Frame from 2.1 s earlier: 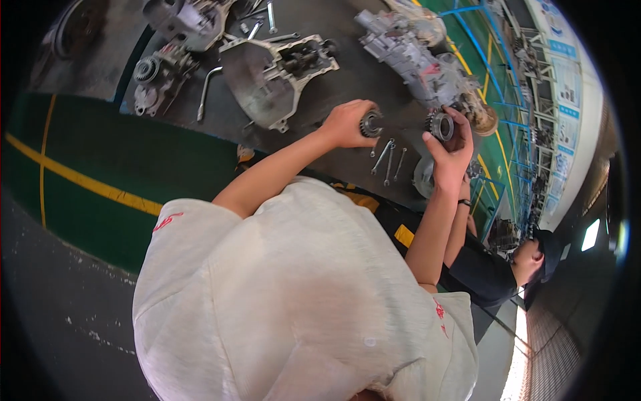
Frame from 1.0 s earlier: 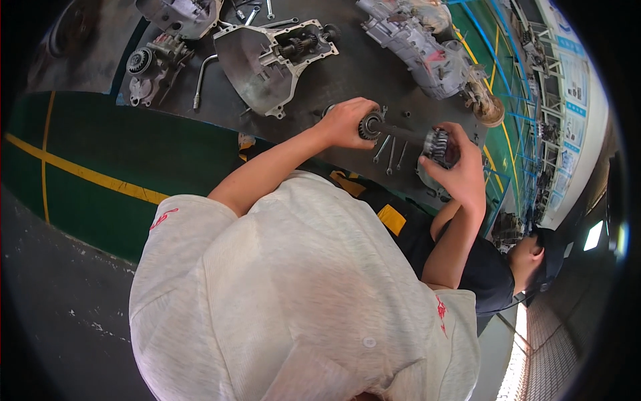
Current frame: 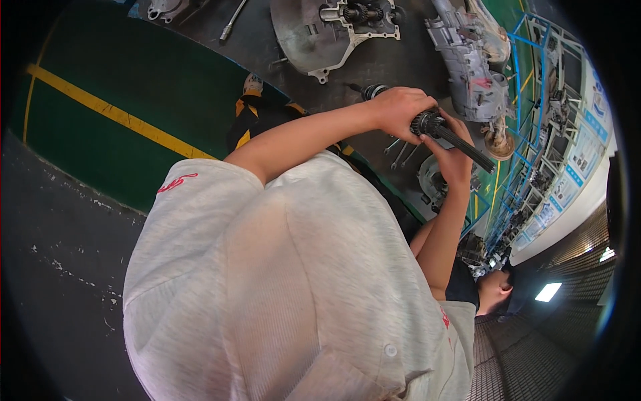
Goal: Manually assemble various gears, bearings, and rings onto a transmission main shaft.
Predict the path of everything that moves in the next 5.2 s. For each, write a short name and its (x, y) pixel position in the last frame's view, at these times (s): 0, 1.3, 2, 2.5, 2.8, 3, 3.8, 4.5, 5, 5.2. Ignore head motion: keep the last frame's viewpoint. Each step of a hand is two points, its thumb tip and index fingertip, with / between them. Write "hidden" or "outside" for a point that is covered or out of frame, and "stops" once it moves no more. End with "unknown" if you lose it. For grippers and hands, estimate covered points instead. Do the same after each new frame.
splined transmission main shaft with gears: (419, 121) (414, 135) (411, 100) (387, 93) (394, 98) (390, 100) (391, 104) (391, 107) (405, 111) (409, 114)
small helical gear with smooth collar: (433, 124) (428, 138) (464, 135) (467, 143) (527, 199) (549, 224) (414, 99) stops
small metal bearing sleeve: (430, 119) (430, 119) (430, 119) (430, 119) (430, 119) (430, 119) (430, 119) (448, 113) (481, 176) (475, 158)
left hand: (420, 137)/(434, 111) (418, 148)/(432, 127) (407, 115)/(418, 88) (389, 102)/(398, 81) (400, 86)/(399, 79) (401, 110)/(408, 90) (393, 120)/(404, 86) (392, 122)/(404, 89) (405, 125)/(417, 99) (407, 127)/(421, 102)
right hand: (422, 137)/(440, 112) (429, 125)/(436, 117) (416, 94)/(425, 95) (413, 100)/(427, 103) (468, 131)/(484, 139) (493, 151)/(508, 157) (388, 89)/(401, 90) (452, 121)/(448, 112) (478, 185)/(495, 171) (468, 167)/(486, 152)

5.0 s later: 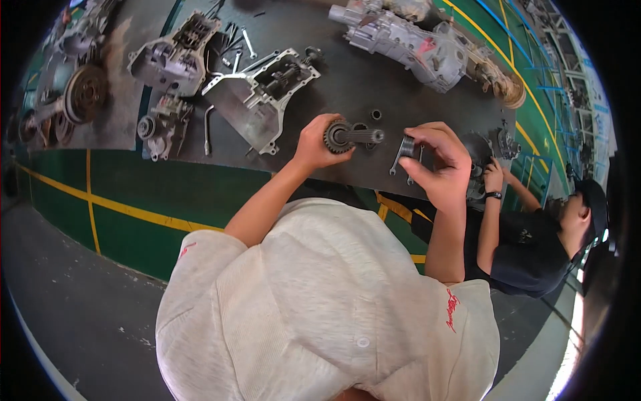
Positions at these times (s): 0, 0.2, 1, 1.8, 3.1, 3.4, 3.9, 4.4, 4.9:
splined transmission main shaft with gears: (340, 136) (345, 136) (347, 133) (349, 134) (346, 140) (332, 133) (332, 130) (358, 131) (340, 136)
small helical gear with smooth collar: (377, 114) (377, 114) (377, 114) (377, 114) (377, 114) (373, 115) (410, 124) (399, 116) (382, 118)
small metal bearing sleeve: (409, 147) (388, 136) (403, 127) (359, 131) hidden hidden hidden hidden hidden
left hand: (351, 148)/(341, 119) (353, 148)/(345, 119) (355, 145)/(345, 117) (356, 146)/(345, 119) (364, 143)/(353, 145) (339, 135)/(330, 142) (353, 127)/(337, 138) (376, 138)/(358, 141) (363, 139)/(345, 144)
right hand: (403, 161)/(409, 132) (380, 151)/(376, 124) (379, 143)/(392, 111) (346, 143)/(354, 128) (340, 144)/(355, 123) (362, 123)/(377, 107) (423, 136)/(402, 102) (399, 137)/(402, 93) (375, 124)/(387, 116)

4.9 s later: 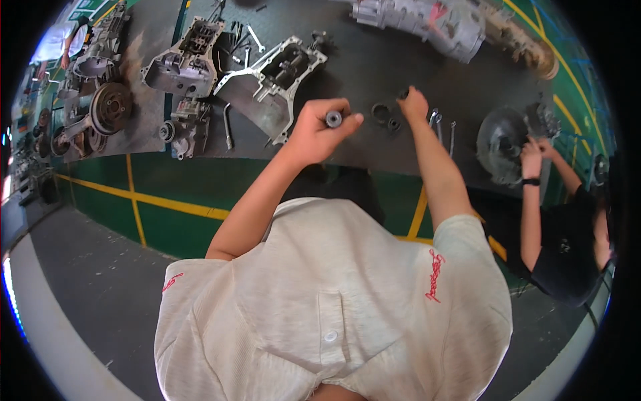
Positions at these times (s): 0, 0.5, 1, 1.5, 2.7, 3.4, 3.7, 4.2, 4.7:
splined transmission main shaft with gears: (333, 119) (342, 113) (341, 117) (332, 109) (352, 109) (348, 114) (352, 113) (369, 114) (375, 114)
dark splined synchronizer hub: (394, 125) (390, 123) (396, 123) (339, 140) (305, 131) (312, 116) (337, 106) (402, 104) (414, 111)
left hand: (358, 118)/(340, 127) (307, 112)/(327, 114) (310, 106)/(331, 108) (353, 108)/(347, 99) (366, 130)/(366, 96) (357, 126)/(344, 94) (364, 125)/(345, 92) (379, 121)/(367, 101) (385, 122)/(377, 103)
right hand: (397, 101)/(409, 92) (388, 114)/(401, 97) (386, 126)/(395, 109) (364, 118)/(347, 66) (351, 135)/(340, 96) (357, 123)/(360, 85) (374, 121)/(373, 77) (401, 125)/(424, 85) (396, 128)/(432, 91)

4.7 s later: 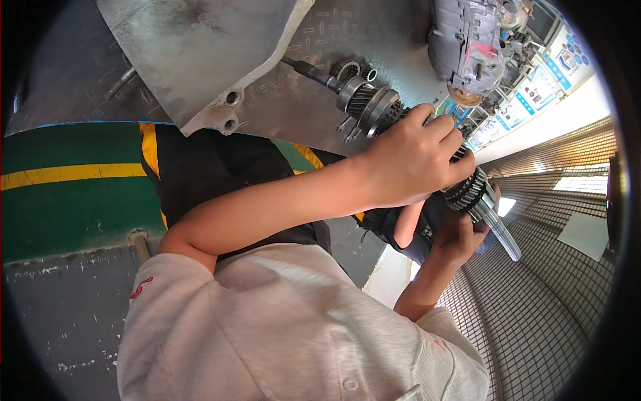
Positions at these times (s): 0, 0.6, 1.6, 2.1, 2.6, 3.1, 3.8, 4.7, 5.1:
splined transmission main shaft with gears: (421, 140) (441, 221) (438, 177) (437, 183) (430, 180) (429, 171) (445, 166) (433, 146) (432, 172)
small helical gear with smooth collar: (369, 73) (369, 73) (369, 73) (366, 70) (471, 142) (534, 323) (509, 301) (489, 198) (493, 239)
dark splined synchronizer hub: (473, 195) (512, 276) (374, 100) (380, 105) (380, 105) (380, 105) hidden hidden hidden
left hand: (435, 172)/(455, 157) (440, 212)/(476, 189) (430, 175)/(446, 170) (433, 180)/(445, 169) (428, 175)/(444, 166) (416, 180)/(446, 168) (440, 180)/(477, 153) (457, 178)/(482, 163) (437, 200)/(477, 177)
right hand: (464, 218)/(488, 184) (417, 242)/(478, 219) (329, 83)/(352, 82) (343, 72)/(360, 53) (447, 131)/(434, 94) (494, 278)/(521, 230) (437, 192)/(486, 171) (470, 215)/(506, 182) (463, 245)/(512, 216)

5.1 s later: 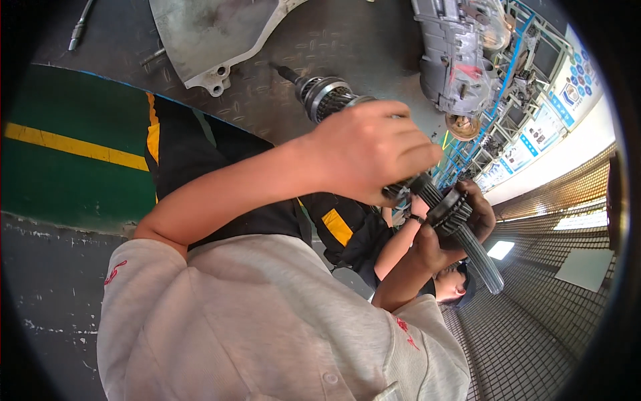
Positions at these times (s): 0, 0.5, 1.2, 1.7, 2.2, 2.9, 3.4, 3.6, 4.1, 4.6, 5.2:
splined transmission main shaft with gears: (386, 155) (397, 160) (395, 157) (393, 158) (402, 138) (398, 151) (401, 151) (391, 144) (402, 146) (400, 140) (386, 140)
small helical gear with smooth collar: (450, 213) (526, 308) (447, 186) (444, 188) (461, 148) (368, 103) (379, 103) stops
dark splined synchronizer hub: hidden hidden hidden hidden hidden hidden hidden (469, 189) (527, 277) (545, 283) (508, 206)
left hand: (396, 186)/(429, 155) (400, 168)/(429, 142) (403, 167)/(433, 131) (408, 175)/(434, 134) (396, 153)/(431, 118) (394, 160)/(428, 129) (394, 169)/(429, 126) (387, 162)/(422, 124) (399, 160)/(432, 123) (396, 156)/(426, 113) (401, 166)/(423, 117)
right hand: (420, 225)/(478, 201) (510, 348)/(547, 310) (436, 217)/(482, 181) (431, 209)/(473, 188) (433, 137)/(447, 136) (343, 95)/(359, 91) (337, 109)/(355, 106) (418, 167)/(448, 162) (470, 295)/(545, 259) (486, 296)/(556, 238) (381, 182)/(448, 140)

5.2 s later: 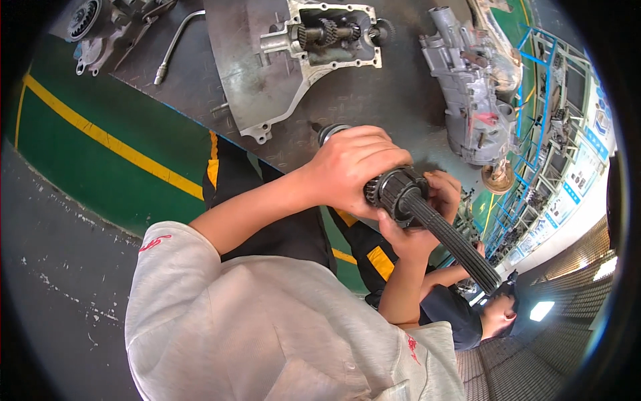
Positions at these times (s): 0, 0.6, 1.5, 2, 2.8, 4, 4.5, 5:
splined transmission main shaft with gears: (379, 180) (387, 192) (397, 189) (426, 234) (429, 209) (408, 188) (402, 174) (410, 164)
small helical gear with smooth collar: (401, 158) (401, 158) (401, 158) (392, 152) (458, 193) (492, 211) (447, 180) (431, 172)
dark splined synchronizer hub: (403, 194) (412, 209) (402, 196) hidden hidden hidden hidden hidden
left hand: (393, 203)/(405, 161) (396, 210)/(415, 178) (405, 251)/(463, 191) (432, 239)/(416, 245) (439, 221)/(418, 221) (452, 203)/(456, 199) (416, 210)/(453, 175) (405, 190)/(435, 156)
right hand: (373, 213)/(429, 179) (383, 223)/(436, 192) (384, 185)/(414, 173) (373, 160)/(396, 144) (459, 210)/(464, 182) (489, 231)/(512, 204) (432, 196)/(461, 181) (436, 180)/(454, 165)

